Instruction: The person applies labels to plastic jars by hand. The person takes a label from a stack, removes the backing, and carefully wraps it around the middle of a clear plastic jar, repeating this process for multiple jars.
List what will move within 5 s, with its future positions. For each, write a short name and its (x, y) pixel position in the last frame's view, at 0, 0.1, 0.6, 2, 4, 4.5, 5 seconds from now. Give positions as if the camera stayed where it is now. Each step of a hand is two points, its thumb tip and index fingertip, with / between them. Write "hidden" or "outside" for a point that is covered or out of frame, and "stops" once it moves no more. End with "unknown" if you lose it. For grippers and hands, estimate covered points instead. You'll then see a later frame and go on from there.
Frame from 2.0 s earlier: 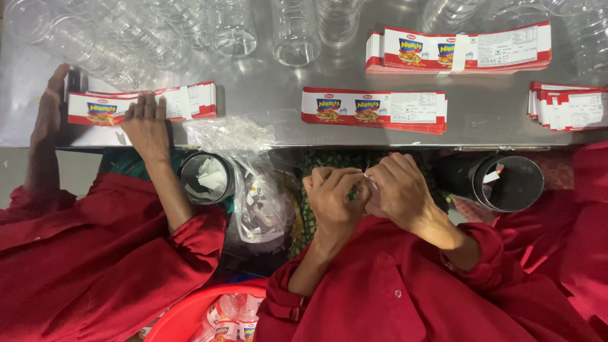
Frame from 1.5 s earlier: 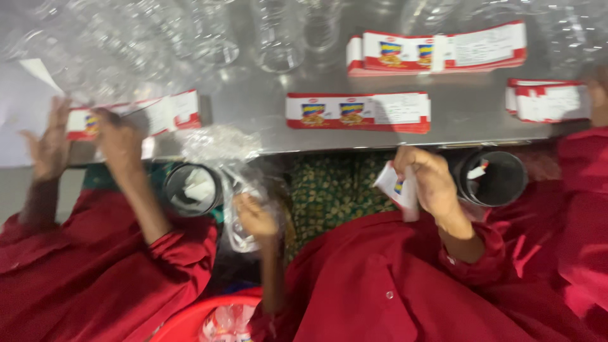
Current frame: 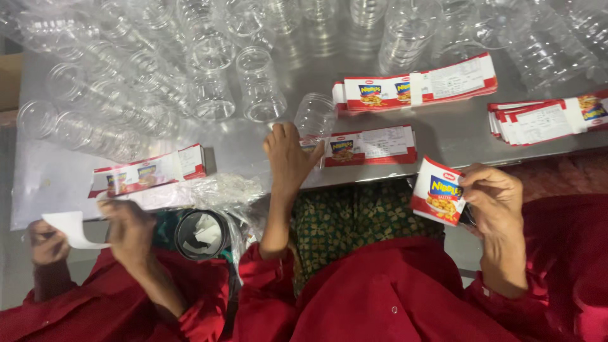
clear plastic jar: (313, 125) (316, 126) (332, 228) (350, 238) hidden hidden hidden
red and white Nibbles label: (439, 192) (433, 191) (433, 214) (359, 240) hidden hidden hidden
left hand: (322, 143)/(296, 124) (328, 130)/(303, 103) (327, 204)/(317, 187) (339, 252)/(329, 207) (235, 238)/(226, 227) (383, 162)/(383, 117) (392, 162)/(390, 129)
right hand: (465, 195)/(466, 186) (455, 193)/(460, 183) (441, 209)/(443, 198) (372, 223)/(372, 213) (381, 142)/(398, 112) (415, 135)/(423, 112) (414, 135)/(422, 112)

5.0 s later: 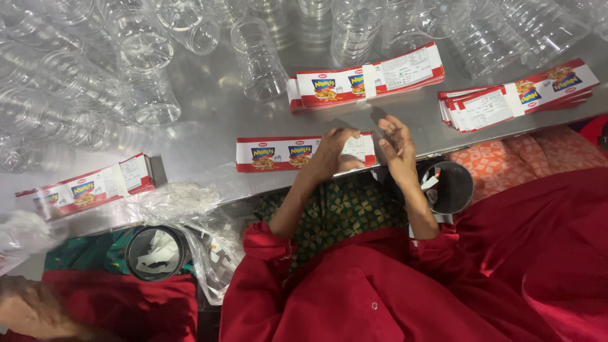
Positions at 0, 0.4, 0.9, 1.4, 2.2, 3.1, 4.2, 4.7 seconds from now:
red and white Nibbles label: (304, 152) (335, 143) (324, 235) (322, 237) (327, 257) (417, 228) (351, 208) (345, 236)
red and white Nibbles label: hidden hidden hidden hidden hidden (233, 170) (227, 141) (227, 141)
left hand: (363, 169)/(358, 136) (328, 140)/(325, 143) (307, 240)/(298, 236) (326, 252)/(315, 247) (251, 258)/(254, 251) (219, 157)/(227, 162) (346, 212)/(334, 193) (336, 240)/(330, 229)
right hand: (382, 141)/(388, 117) (358, 159)/(358, 146) (344, 229)/(341, 226) (338, 246)/(332, 237) (331, 236)/(327, 235) (470, 204)/(459, 201) (360, 216)/(359, 187) (349, 230)/(342, 223)

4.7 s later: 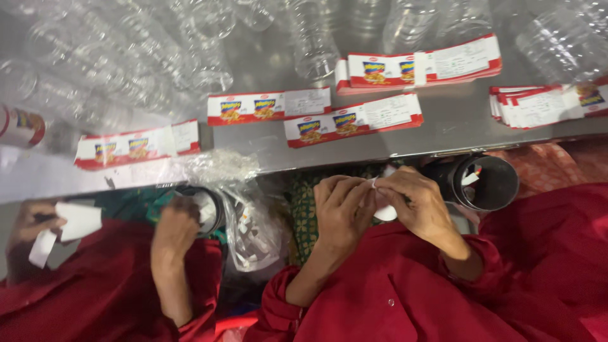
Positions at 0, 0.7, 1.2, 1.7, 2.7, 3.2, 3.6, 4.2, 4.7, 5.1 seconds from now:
clear plastic jar: (313, 41) (313, 41) (313, 41) (327, 30) (350, 214) (352, 217) (356, 217) stops
red and white Nibbles label: (382, 195) (359, 228) (388, 180) (473, 180) (380, 228) (373, 221) (375, 221) stops
left hand: (372, 196)/(370, 182) (252, 220)/(247, 214) (384, 172)/(380, 163) outside (311, 198)/(330, 175) (345, 211)/(339, 178) (348, 217)/(341, 178) (350, 226)/(344, 180) (351, 234)/(345, 180) (349, 229)/(343, 179)
right hand: (386, 192)/(380, 183) (375, 216)/(372, 216) (441, 139)/(394, 126) (497, 155)/(500, 157) (390, 226)/(384, 216) (381, 220)/(374, 211) (382, 220)/(376, 211) (385, 221)/(378, 212) (386, 219)/(383, 210) (387, 217)/(389, 208)

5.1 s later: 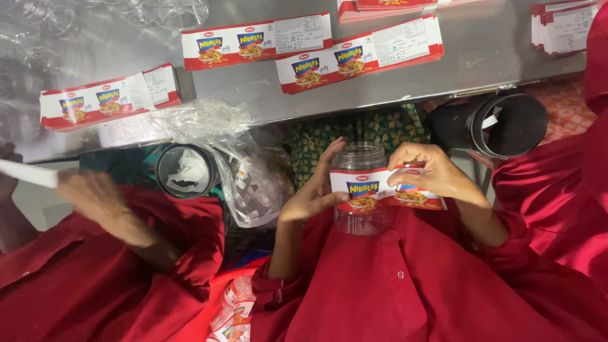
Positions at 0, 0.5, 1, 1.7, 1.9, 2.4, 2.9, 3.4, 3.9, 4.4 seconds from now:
clear plastic jar: (361, 187) (361, 189) (387, 171) (333, 144) (340, 149) (328, 164) hidden hidden hidden hidden
red and white Nibbles label: (385, 189) (386, 191) (377, 158) (346, 133) (350, 139) (345, 154) hidden hidden hidden hidden
red and white Nibbles label: (257, 41) (257, 41) (257, 41) (257, 41) (257, 41) (257, 41) (232, 51) (375, 141) (359, 156) (375, 176)
left hand: (351, 201)/(342, 144) (344, 190)/(344, 148) (343, 179)/(341, 168) (325, 155)/(330, 156) (327, 157)/(331, 160) (324, 172)/(325, 171) (250, 270)/(240, 263) (356, 133)/(340, 109) (355, 169)/(349, 156) (341, 172)/(339, 173)
right hand: (392, 182)/(394, 172) (392, 185)/(391, 173) (401, 147)/(394, 136) (367, 157)/(371, 149) (369, 150)/(374, 145) (355, 117)/(363, 112) (304, 42)/(294, 43) (381, 134)/(382, 107) (373, 162)/(366, 153) (356, 169)/(353, 167)

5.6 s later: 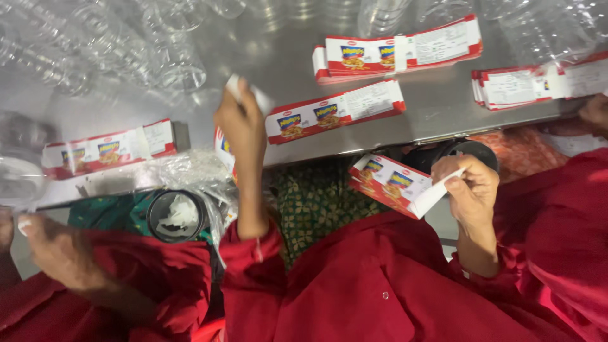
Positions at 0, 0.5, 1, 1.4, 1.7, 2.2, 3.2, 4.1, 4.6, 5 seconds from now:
clear plastic jar: (382, 14) (382, 14) (382, 14) (382, 14) (382, 14) (382, 14) (382, 14) (382, 14) (382, 14) outside
red and white Nibbles label: (401, 186) (385, 182) (425, 186) (403, 156) (373, 189) (356, 189) (338, 199) (379, 175) (427, 134) (456, 138)
red and white Nibbles label: (233, 123) (235, 79) stops
red and white Nibbles label: hidden hidden (235, 111) (289, 50) stops
left hand: (243, 85)/(249, 95) (377, 171)/(377, 177) (230, 84)/(239, 90) (356, 144)/(337, 110) (361, 185)/(361, 174) (320, 207)/(303, 175) (333, 204)/(328, 198) (347, 185)/(334, 172) (402, 91)/(390, 67) outside
right hand: (450, 179)/(446, 181) (390, 164)/(386, 145) (464, 168)/(455, 134) (409, 146)/(426, 120) (375, 186)/(367, 165) (392, 176)/(397, 155) (349, 198)/(341, 193) (385, 133)/(367, 144) (434, 130)/(451, 125) (474, 159)/(479, 149)

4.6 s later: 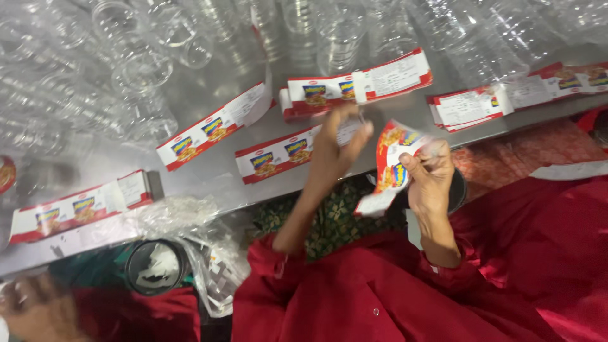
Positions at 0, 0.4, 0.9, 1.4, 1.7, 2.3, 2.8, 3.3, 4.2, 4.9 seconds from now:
clear plastic jar: (338, 38) (353, 33) (306, 251) (298, 246) (304, 248) (310, 246) (326, 242) (315, 174) (243, 286) hidden
red and white Nibbles label: (391, 166) (413, 170) (436, 172) (386, 207) (337, 248) (330, 247) (330, 239) (321, 184) hidden hidden
red and white Nibbles label: (258, 97) (258, 97) (258, 97) (258, 97) (258, 97) (258, 97) (258, 97) (258, 97) (243, 98) (299, 215)
left hand: (367, 130)/(354, 110) (376, 36)/outside (300, 251)/(280, 237) (300, 233)/(285, 210) (275, 237)/(281, 216) (307, 246)/(292, 215) (308, 250)/(294, 225) (294, 214)/(304, 211) (253, 300)/(252, 300) (286, 225)/(270, 210)
right hand: (404, 160)/(418, 154) (442, 184)/(445, 174) (456, 166)/(453, 157) (391, 205)/(393, 197) (343, 243)/(335, 236) (330, 245)/(320, 237) (342, 214)/(338, 205) (347, 211)/(349, 201) (254, 135)/(240, 113) (319, 197)/(315, 189)

